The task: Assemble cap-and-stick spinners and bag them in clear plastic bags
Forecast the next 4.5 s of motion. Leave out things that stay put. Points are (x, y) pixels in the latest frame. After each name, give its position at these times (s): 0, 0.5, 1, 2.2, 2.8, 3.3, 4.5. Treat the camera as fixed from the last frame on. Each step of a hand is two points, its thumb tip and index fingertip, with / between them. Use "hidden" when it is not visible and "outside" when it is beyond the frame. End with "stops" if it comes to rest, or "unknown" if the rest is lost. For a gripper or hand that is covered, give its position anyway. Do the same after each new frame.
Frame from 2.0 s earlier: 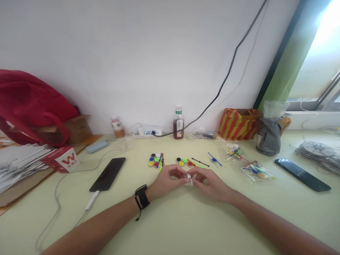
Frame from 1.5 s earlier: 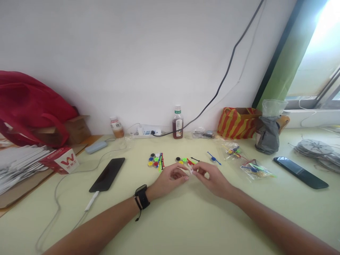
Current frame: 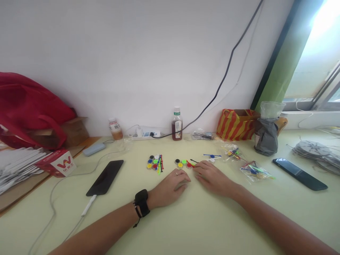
red cap: (189, 165) (188, 168) (187, 177) (183, 177) (184, 177) (184, 174) (188, 182)
red stick: (190, 164) (191, 168) (191, 168) (193, 168) (187, 169) (188, 166) (193, 183)
left hand: (187, 187)/(193, 184) (189, 191)/(194, 172) (188, 188)/(193, 181) (186, 182)/(187, 176) (188, 181)/(191, 177) (189, 178)/(188, 175) (191, 185)/(191, 182)
right hand: (198, 177)/(192, 175) (196, 182)/(190, 180) (196, 181)/(189, 175) (197, 175)/(190, 176) (188, 176)/(186, 180) (190, 175)/(189, 168) (194, 173)/(191, 165)

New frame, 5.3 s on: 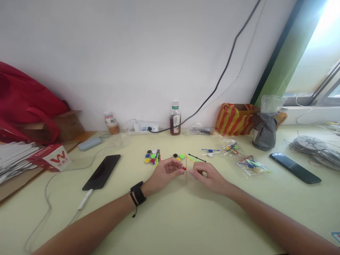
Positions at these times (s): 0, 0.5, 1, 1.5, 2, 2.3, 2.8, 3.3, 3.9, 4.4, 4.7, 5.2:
red cap: (184, 168) (184, 169) (184, 169) (183, 168) (184, 169) (184, 169) (184, 169) (184, 169) (184, 169) (183, 169) (184, 170) (190, 170)
left hand: (185, 172)/(182, 168) (185, 173)/(184, 169) (185, 173)/(183, 168) (184, 172)/(183, 168) (185, 173)/(183, 168) (185, 172)/(183, 168) (184, 172)/(183, 168) (185, 172)/(182, 168) (184, 172)/(182, 168) (185, 172)/(182, 168) (185, 173)/(183, 168) (190, 183)/(189, 169)
right hand: (190, 171)/(199, 180) (192, 174)/(187, 159) (192, 175)/(196, 186) (192, 169)/(200, 185) (190, 173)/(187, 167) (192, 172)/(193, 151) (190, 172)/(189, 173) (191, 173)/(188, 161) (189, 174)/(188, 175) (190, 173)/(194, 183) (188, 174)/(189, 176) (192, 168)/(192, 171)

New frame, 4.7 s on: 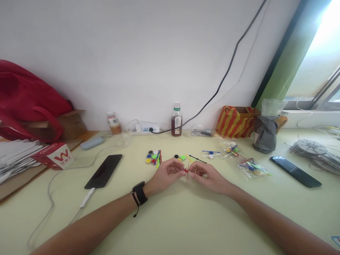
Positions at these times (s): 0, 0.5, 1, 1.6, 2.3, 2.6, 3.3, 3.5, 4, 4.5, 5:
red cap: (186, 171) (192, 171) (218, 167) (213, 157) stops
red stick: (188, 171) (193, 169) (216, 165) (211, 155) (213, 156) stops
yellow cap: (179, 160) (179, 160) (179, 161) (186, 169) (185, 175) (183, 173) (183, 169) (184, 169) (185, 172) stops
yellow stick: (194, 163) (194, 163) (194, 163) (194, 163) (194, 166) (195, 170) (191, 171) (194, 172) (182, 178) (188, 174) (188, 174)
left hand: (186, 174)/(185, 169) (191, 184)/(190, 170) (186, 183)/(188, 171) (186, 182)/(191, 170) (185, 179)/(188, 174) (184, 176)/(185, 173) (185, 177)/(188, 167) (188, 180)/(190, 169) (189, 180)/(192, 173) (187, 178)/(188, 171) (185, 177)/(189, 173)
right hand: (190, 174)/(191, 177) (193, 169)/(194, 172) (221, 168)/(223, 171) (213, 157)/(212, 159) (197, 172)/(195, 174) (201, 174)/(201, 177) (191, 175)/(192, 177) (190, 176)/(190, 177) (190, 176)/(187, 175) (192, 173)/(191, 175) (193, 174)/(191, 178)

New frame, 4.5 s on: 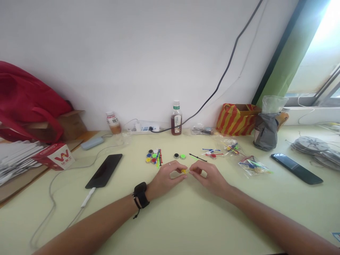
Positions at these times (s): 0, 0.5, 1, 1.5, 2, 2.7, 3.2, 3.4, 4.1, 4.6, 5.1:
left hand: (187, 177)/(188, 170) (185, 175)/(188, 171) (185, 179)/(186, 177) (186, 175)/(186, 171) (186, 173)/(183, 170) (184, 171)/(183, 169) stops
right hand: (192, 172)/(191, 174) (193, 172)/(191, 176) (192, 175)/(191, 178) (196, 169)/(190, 158) (191, 178)/(201, 183) (195, 168)/(205, 178) (193, 178)/(188, 172) (194, 176)/(189, 166) (193, 181)/(192, 181) (192, 178)/(189, 165) (189, 180)/(193, 182)

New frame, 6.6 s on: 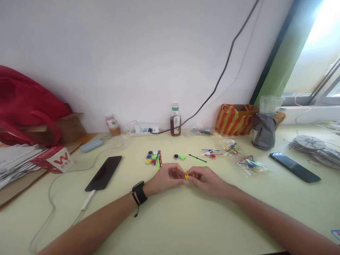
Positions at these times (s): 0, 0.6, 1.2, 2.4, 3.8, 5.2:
yellow cap: (186, 176) (207, 175) (215, 156) hidden (212, 156) (212, 156)
yellow stick: (188, 176) (204, 174) (211, 155) hidden (210, 155) (210, 155)
black cap: (176, 157) (176, 157) (177, 157) (183, 176) (184, 176) (185, 178)
black stick: (198, 158) (198, 158) (198, 158) (198, 157) (189, 177) (188, 178)
left hand: (189, 185)/(186, 179) (187, 178)/(186, 174) (183, 178)/(184, 165) (187, 182)/(187, 178) (189, 180)/(192, 179) (187, 182)/(190, 179)
right hand: (189, 179)/(188, 182) (214, 178)/(213, 177) (215, 155)/(212, 155) (202, 159)/(196, 159) (190, 179)/(190, 181) (190, 180)/(192, 180)

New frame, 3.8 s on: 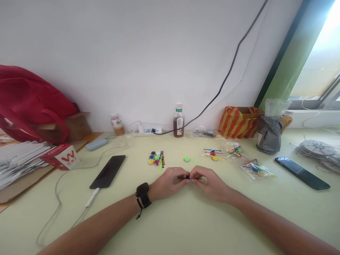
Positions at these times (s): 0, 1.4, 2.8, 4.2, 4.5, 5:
black stick: (192, 178) (190, 179) (188, 173) (189, 176) (188, 175) (187, 170)
left hand: (191, 181)/(194, 181) (189, 184)/(192, 181) (187, 175)/(186, 172) (190, 177)/(187, 176) (189, 174)/(188, 174) (188, 172)/(186, 172)
right hand: (193, 181)/(192, 182) (192, 181)/(194, 181) (193, 171)/(201, 185) (189, 181)/(191, 183) (190, 180)/(188, 174) (190, 179)/(187, 178)

